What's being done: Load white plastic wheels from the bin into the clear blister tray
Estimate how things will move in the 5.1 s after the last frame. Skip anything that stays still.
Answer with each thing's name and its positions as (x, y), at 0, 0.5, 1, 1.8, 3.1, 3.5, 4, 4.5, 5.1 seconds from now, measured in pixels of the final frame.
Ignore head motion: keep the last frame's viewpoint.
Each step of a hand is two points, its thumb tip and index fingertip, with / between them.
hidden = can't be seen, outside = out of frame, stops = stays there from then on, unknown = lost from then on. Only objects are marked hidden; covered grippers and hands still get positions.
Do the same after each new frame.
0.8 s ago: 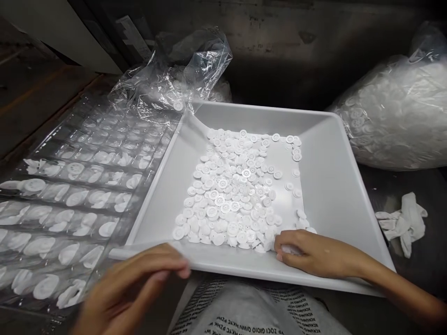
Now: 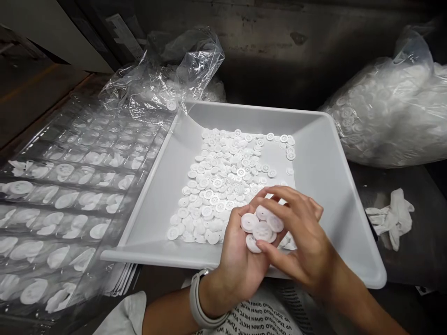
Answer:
handful of white plastic wheels: (261, 228) (263, 233) (264, 230) (265, 231) (268, 240) (269, 236) (265, 231) stops
few white plastic wheels: hidden hidden hidden (290, 219) (317, 215) (322, 227) hidden hidden hidden
left hand: (251, 204)/(267, 191) (259, 210)/(273, 194) (261, 212)/(276, 195) (261, 211)/(277, 195) (270, 219)/(288, 204) (270, 219)/(285, 202) (267, 215)/(276, 197) (264, 213)/(274, 196) (263, 215)/(272, 197)
right hand: (258, 242)/(256, 209) (279, 224)/(277, 221) (283, 227)/(289, 219) (291, 230)/(290, 212) (290, 215)/(291, 215) (294, 225)/(296, 221) (276, 226)/(280, 223) (271, 223)/(276, 220) (275, 222)/(277, 216)

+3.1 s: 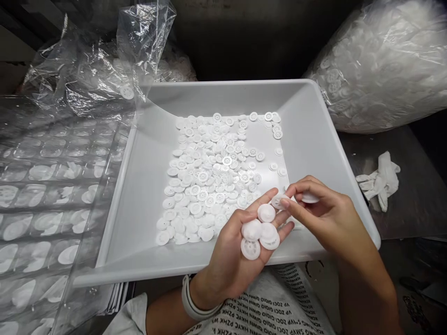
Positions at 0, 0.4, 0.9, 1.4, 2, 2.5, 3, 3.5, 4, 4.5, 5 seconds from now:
handful of white plastic wheels: (260, 232) (261, 228) (256, 223) (256, 223) (257, 224) (256, 229) (257, 231) (257, 231) (260, 236) (256, 234) (253, 233)
few white plastic wheels: (309, 197) (314, 209) hidden hidden hidden (305, 209) (304, 200) (303, 193) (302, 185) (325, 196) hidden
left hand: (259, 210)/(278, 189) (259, 210)/(274, 187) (255, 206)/(265, 184) (253, 205)/(262, 183) (251, 206)/(260, 184) (252, 206)/(260, 184) (251, 207)/(260, 188) (252, 206)/(260, 187) (257, 210)/(271, 187) (253, 206)/(267, 186) (251, 203)/(262, 186)
right hand: (281, 201)/(282, 200) (285, 211)/(288, 207) (268, 215)/(271, 211) (262, 213)/(267, 208) (266, 210)/(268, 204) (278, 216)/(281, 211) (296, 220)/(287, 214) (297, 222)/(291, 205) (279, 185)/(282, 190) (300, 201)/(301, 191) unknown

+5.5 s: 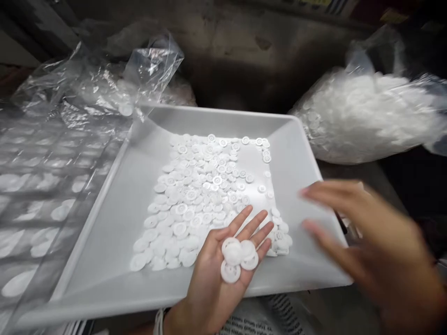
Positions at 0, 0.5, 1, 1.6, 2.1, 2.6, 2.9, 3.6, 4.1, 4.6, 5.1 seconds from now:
handful of white plastic wheels: (237, 257) (238, 260) (243, 258) (243, 252) (244, 252) (245, 245) (246, 246) (247, 248) (245, 252) stops
left hand: (235, 227)/(251, 209) (239, 230)/(255, 210) (242, 232)/(257, 212) (244, 238)/(255, 212) (243, 236)/(251, 213) (242, 232)/(249, 208) (240, 231)/(247, 209) (242, 232)/(250, 209) (239, 234)/(252, 211) (241, 236)/(252, 210) (237, 232)/(256, 210)
right hand: (291, 239)/(280, 214) (254, 258)/(245, 247) (267, 231)/(267, 217) (260, 254)/(261, 252) (250, 270)/(245, 251) (263, 278)/(254, 266) (267, 279)/(260, 267) (273, 247)/(271, 230) (314, 250)/(312, 240) (256, 280)/(257, 254) (318, 253)/(321, 257)

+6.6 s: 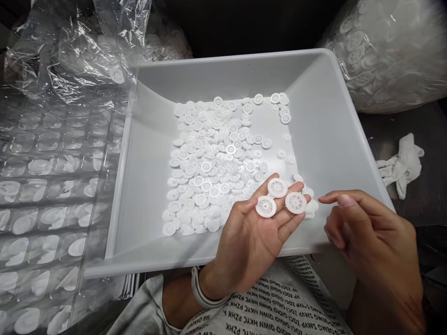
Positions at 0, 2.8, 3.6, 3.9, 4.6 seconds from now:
handful of white plastic wheels: (277, 199) (264, 196) stops
small bunch of white plastic wheels: hidden hidden (305, 188) (312, 182) (308, 227)
left hand: (261, 193)/(277, 175) (255, 192)/(270, 175) (256, 188)/(270, 165) (255, 189)/(269, 168) (253, 189)/(262, 168)
right hand: (338, 200)/(320, 202) (291, 224)/(287, 220) (288, 192)/(283, 184) (297, 185)/(297, 178) (290, 233)/(278, 207)

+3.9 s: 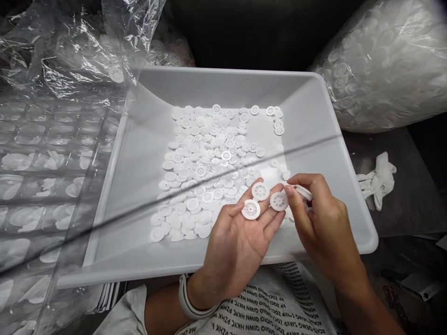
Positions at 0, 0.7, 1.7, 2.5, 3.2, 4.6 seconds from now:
handful of white plastic wheels: (261, 200) (258, 202) (258, 201) (257, 209) (259, 214) (258, 216)
small bunch of white plastic wheels: (302, 193) (297, 235) hidden (308, 232) hidden hidden
left hand: (249, 196)/(262, 177) (247, 197)/(256, 177) (247, 202)/(259, 186) (255, 218)/(259, 179) (250, 220)/(257, 176) (256, 219)/(259, 176)
right hand: (288, 194)/(288, 188) (280, 241)/(270, 215) (253, 238)/(237, 220) (308, 234)/(301, 219) (291, 232)/(294, 205) (268, 214)/(266, 213)

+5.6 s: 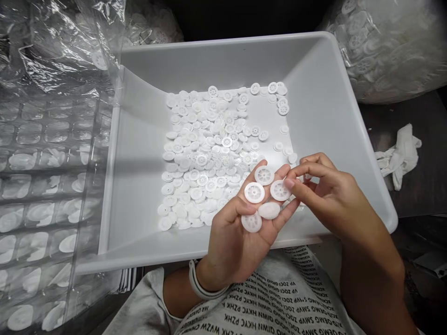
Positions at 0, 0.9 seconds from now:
right hand: (286, 181)/(287, 182) (290, 228)/(280, 214)

